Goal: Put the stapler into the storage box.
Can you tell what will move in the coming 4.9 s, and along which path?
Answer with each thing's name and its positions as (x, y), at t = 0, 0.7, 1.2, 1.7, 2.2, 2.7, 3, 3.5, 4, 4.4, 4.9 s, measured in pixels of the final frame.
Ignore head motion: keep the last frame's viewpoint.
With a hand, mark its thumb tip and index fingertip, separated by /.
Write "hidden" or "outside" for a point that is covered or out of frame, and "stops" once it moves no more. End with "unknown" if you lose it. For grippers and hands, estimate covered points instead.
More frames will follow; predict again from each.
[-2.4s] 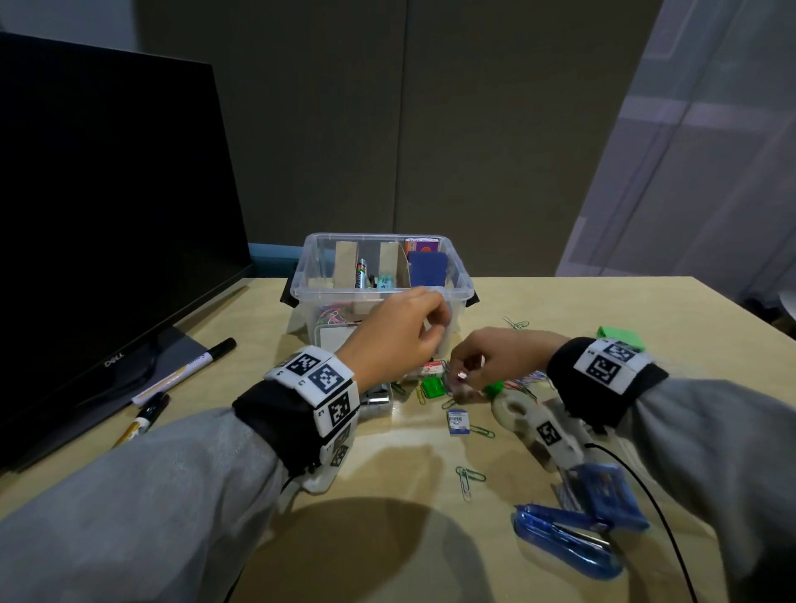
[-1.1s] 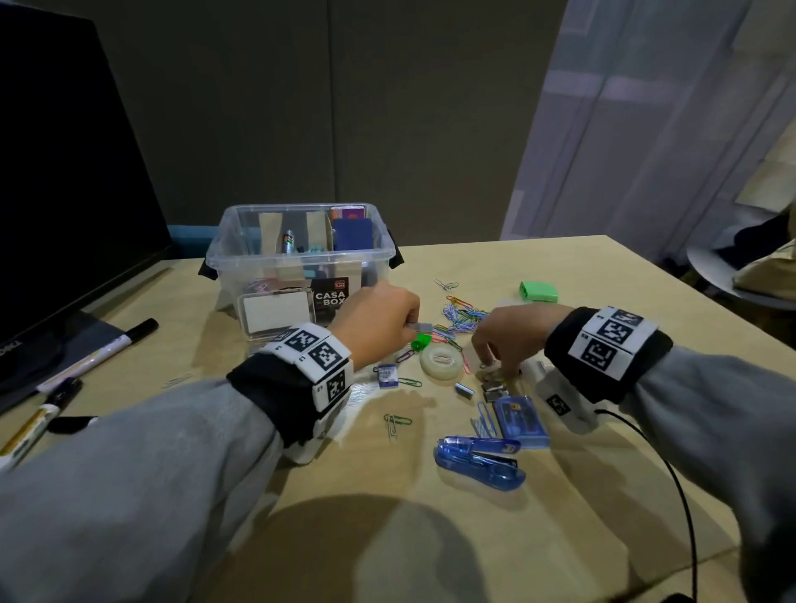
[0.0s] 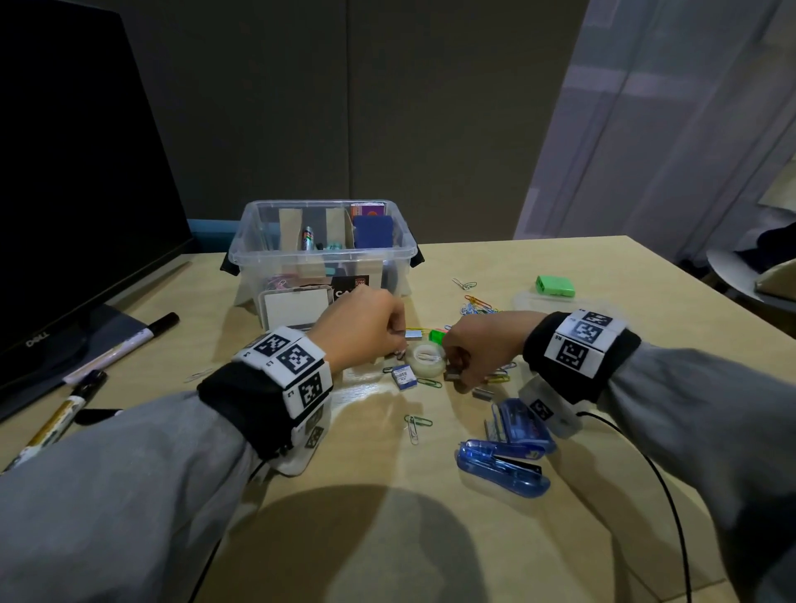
silver staple strip: (413, 334) (382, 329) (367, 320) (351, 320) (323, 319) (290, 331) (297, 328) (301, 328) (300, 346) (290, 355) (284, 359)
silver staple strip: (453, 375) (415, 327) (381, 328) (361, 320) (332, 322) (318, 348) (316, 354) (316, 354) hidden hidden hidden
left hand: (408, 337)/(403, 335) (377, 331)/(374, 344) (369, 334)/(366, 312) (344, 332)/(349, 302) (313, 330)/(318, 309) (278, 334)/(286, 317) (284, 334)/(292, 315) (295, 333)/(304, 313) (279, 353)/(288, 351) (269, 362)/(273, 371) (269, 369)/(276, 373)
right hand: (457, 390)/(462, 365) (420, 337)/(416, 320) (387, 336)/(382, 320) (365, 323)/(358, 309) (343, 314)/(338, 317) (333, 344)/(323, 349) (314, 332)/(304, 316) (309, 325)/(308, 322) (307, 337)/(311, 340) (296, 349)/(300, 351) (284, 349)/(294, 352)

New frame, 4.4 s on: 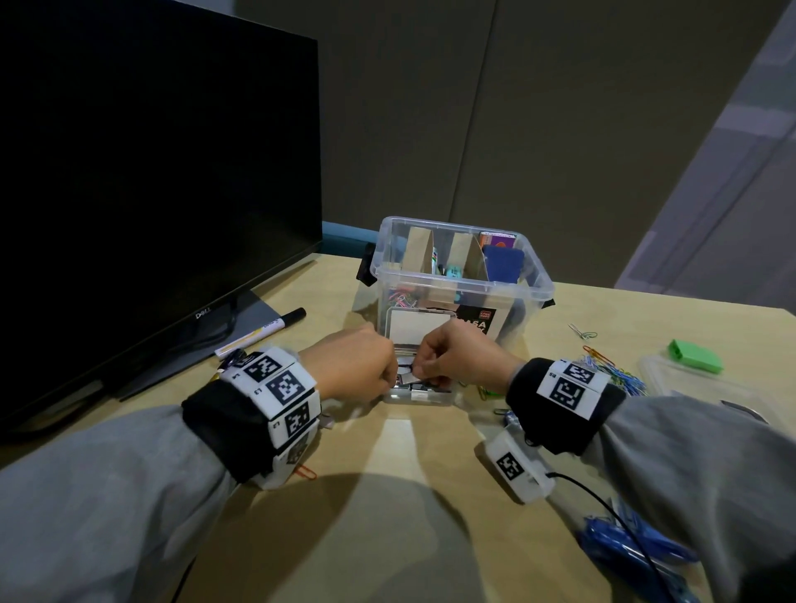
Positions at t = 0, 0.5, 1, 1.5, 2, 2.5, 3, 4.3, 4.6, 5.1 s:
blue stapler: (634, 559) (634, 559) (634, 559) (634, 559) (635, 565) (614, 511) (519, 456) (510, 446) stops
small bunch of silver staples: hidden hidden hidden hidden hidden hidden (587, 458) (559, 396) (546, 384) (518, 373)
left hand: (390, 379)/(390, 388) (389, 386)/(391, 390) (396, 370)/(398, 373) (503, 410)/(504, 402) (619, 551)/(629, 501) (594, 503)/(583, 475) (501, 444)/(513, 426) (553, 391)/(561, 401) (540, 379)/(538, 387) (509, 364)/(513, 371)
right hand: (415, 371)/(418, 374) (403, 369)/(412, 373) (438, 352)/(436, 353) (581, 449)/(568, 427) (651, 476)/(630, 422) (635, 451)/(604, 416) (603, 463)/(589, 427) (565, 394)/(560, 392) (554, 378)/(557, 373) (525, 373)/(524, 366)

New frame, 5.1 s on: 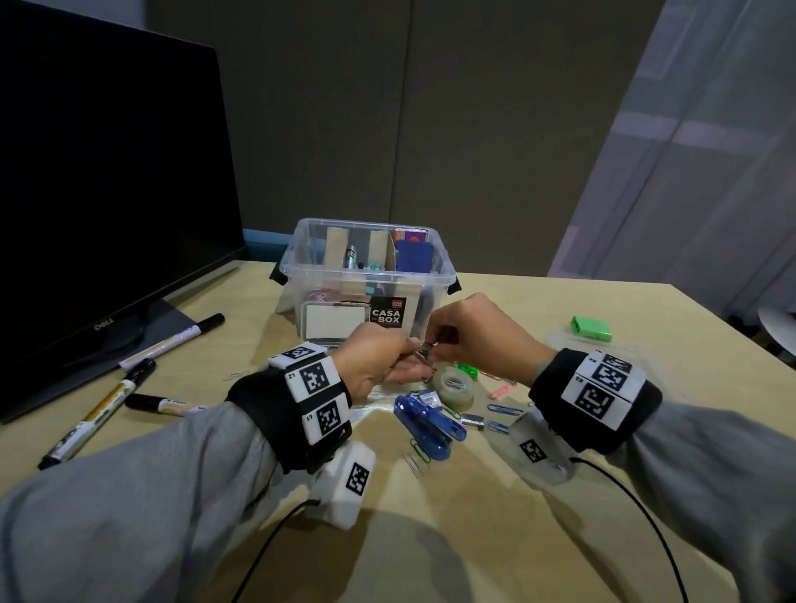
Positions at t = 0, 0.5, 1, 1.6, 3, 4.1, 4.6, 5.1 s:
clear plastic box lid: (616, 356) (616, 356) (616, 356) (616, 356) (616, 356) (616, 356) (601, 389) (600, 381)
small bunch of silver staples: (424, 353) (414, 349) (375, 319) (341, 360) hidden hidden hidden hidden
silver staple strip: (473, 420) (473, 420) (473, 420) (473, 420) (473, 420) (485, 328) (448, 344) (443, 350)
left hand: (415, 345)/(420, 352) (405, 342)/(411, 347) (372, 303)/(375, 307) (297, 371)/(329, 362) (393, 324)/(408, 268) (476, 320)/(479, 322) (440, 336)/(446, 336) (434, 344)/(441, 345)
right hand: (429, 352)/(429, 346) (415, 360)/(415, 350) (381, 320)/(381, 313) (347, 359)/(343, 356) (499, 405)/(481, 397) (482, 331)/(483, 324) (592, 382)/(619, 387) (553, 393)/(585, 386)

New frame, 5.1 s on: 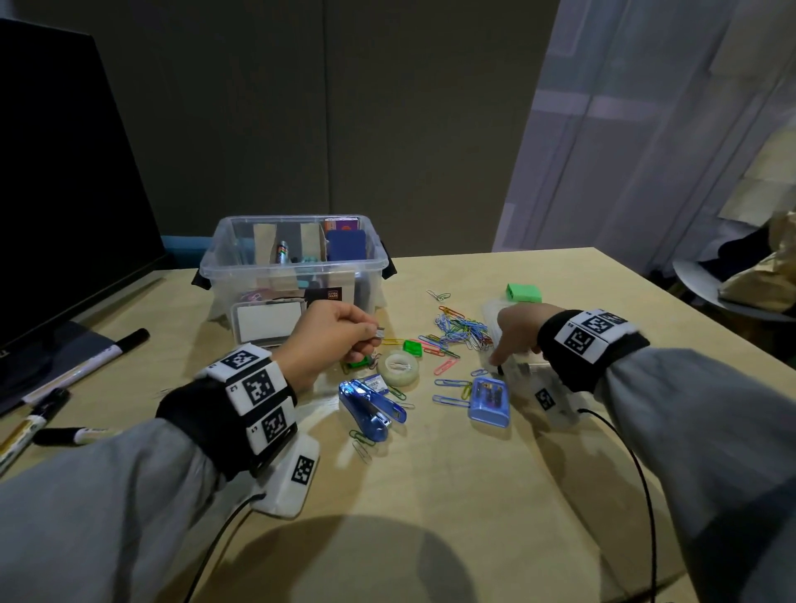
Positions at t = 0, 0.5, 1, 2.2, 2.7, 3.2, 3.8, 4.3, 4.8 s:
clear plastic box lid: (529, 342) (520, 332) (520, 331) hidden hidden (601, 341) (548, 348) (548, 341) (548, 335)
black-capped silver marker: hidden hidden hidden (530, 359) (530, 359) (519, 357) (470, 362) (460, 362) (460, 362)
silver staple strip: (378, 333) (377, 337) (381, 339) (393, 344) (410, 333) (405, 342) (400, 348) (391, 344) (388, 341)
silver staple strip: hidden hidden hidden (519, 334) (519, 334) (519, 334) hidden hidden (461, 308)
left hand: (370, 328)/(377, 328) (368, 333)/(376, 333) (373, 333)/(379, 333) (387, 339)/(393, 339) (403, 326)/(410, 326) (399, 335)/(404, 335) (395, 341)/(400, 341) (382, 339)/(387, 340) (380, 342)/(382, 334)
right hand: (491, 360)/(518, 349) (474, 365)/(504, 350) (482, 350)/(502, 342) unknown

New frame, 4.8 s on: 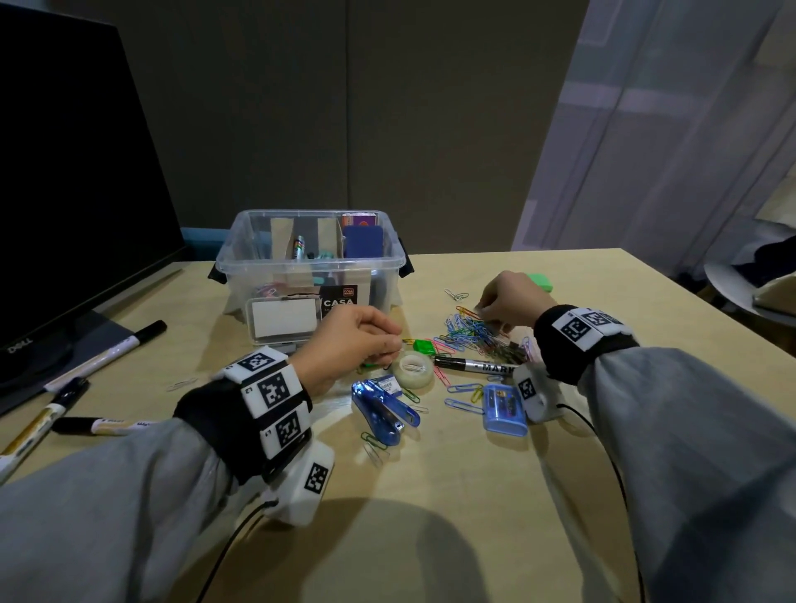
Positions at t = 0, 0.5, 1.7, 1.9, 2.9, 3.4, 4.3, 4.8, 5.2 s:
silver staple strip: (403, 342) (382, 335) (273, 338) (276, 364) (285, 365) hidden hidden hidden hidden
silver staple strip: (480, 311) (384, 331) (276, 350) (276, 355) (282, 351) hidden hidden hidden hidden
left hand: (395, 343)/(397, 334) (375, 331)/(380, 333) (266, 337)/(272, 330) (254, 378)/(284, 370) (250, 378)/(285, 371) (350, 275)/(360, 255) (370, 251)/(373, 252) stops
right hand: (482, 314)/(486, 320) (395, 330)/(399, 331) (293, 349)/(294, 349) (292, 354)/(297, 352) (310, 336)/(296, 343) (461, 310)/(440, 318) (504, 352)/(503, 351) (487, 336)/(476, 340) (480, 318)/(464, 323)

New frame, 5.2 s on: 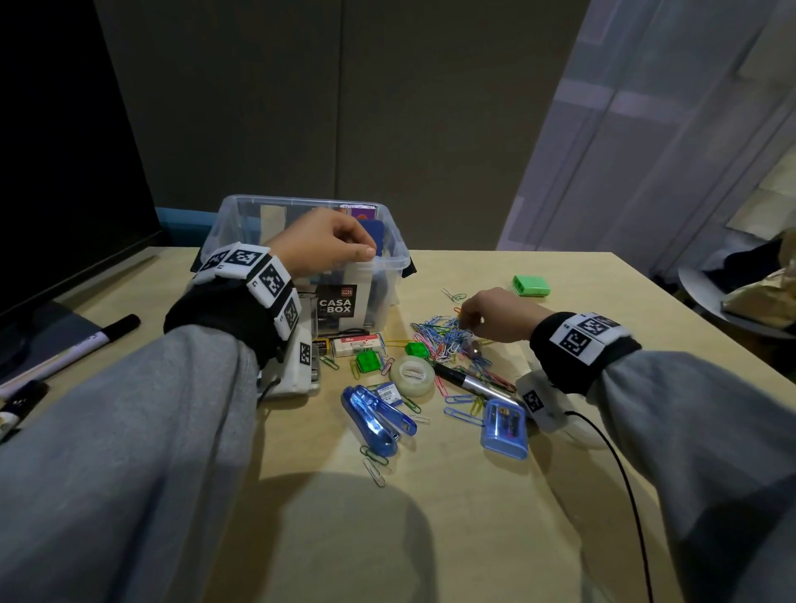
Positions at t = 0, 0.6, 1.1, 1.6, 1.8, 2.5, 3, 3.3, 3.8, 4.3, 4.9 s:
black-capped silver marker: (478, 387) (478, 387) (478, 387) (478, 387) (478, 387) (478, 387) (478, 387) (478, 387) (478, 387) (467, 410) (466, 410)
blue pencil sharpener: (504, 428) (504, 428) (504, 428) (504, 428) (504, 428) (504, 428) (504, 428) (504, 428) (504, 428) (464, 464) (461, 463)
staple strip tangled with paper clip: hidden hidden hidden hidden hidden (456, 308) (452, 303) (455, 301) (437, 303) (429, 309) (422, 315)
left hand: (374, 249)/(378, 246) (375, 249)/(377, 246) (374, 249)/(378, 245) (374, 249)/(378, 245) (374, 249)/(377, 246) (376, 251)/(379, 244) (455, 288)/(452, 292) (454, 302)/(455, 294) (439, 302)/(446, 293) (428, 312)/(433, 299) (426, 315)/(427, 310)
right hand: (481, 323)/(464, 326) (466, 342)/(468, 338) (475, 338)/(471, 325) (462, 357)/(455, 345) (458, 352)/(461, 336) (461, 315)/(463, 309) (459, 303)/(459, 299) (463, 310)/(461, 299) (475, 386)/(490, 374) (462, 380)/(474, 366) (488, 348)/(470, 355)

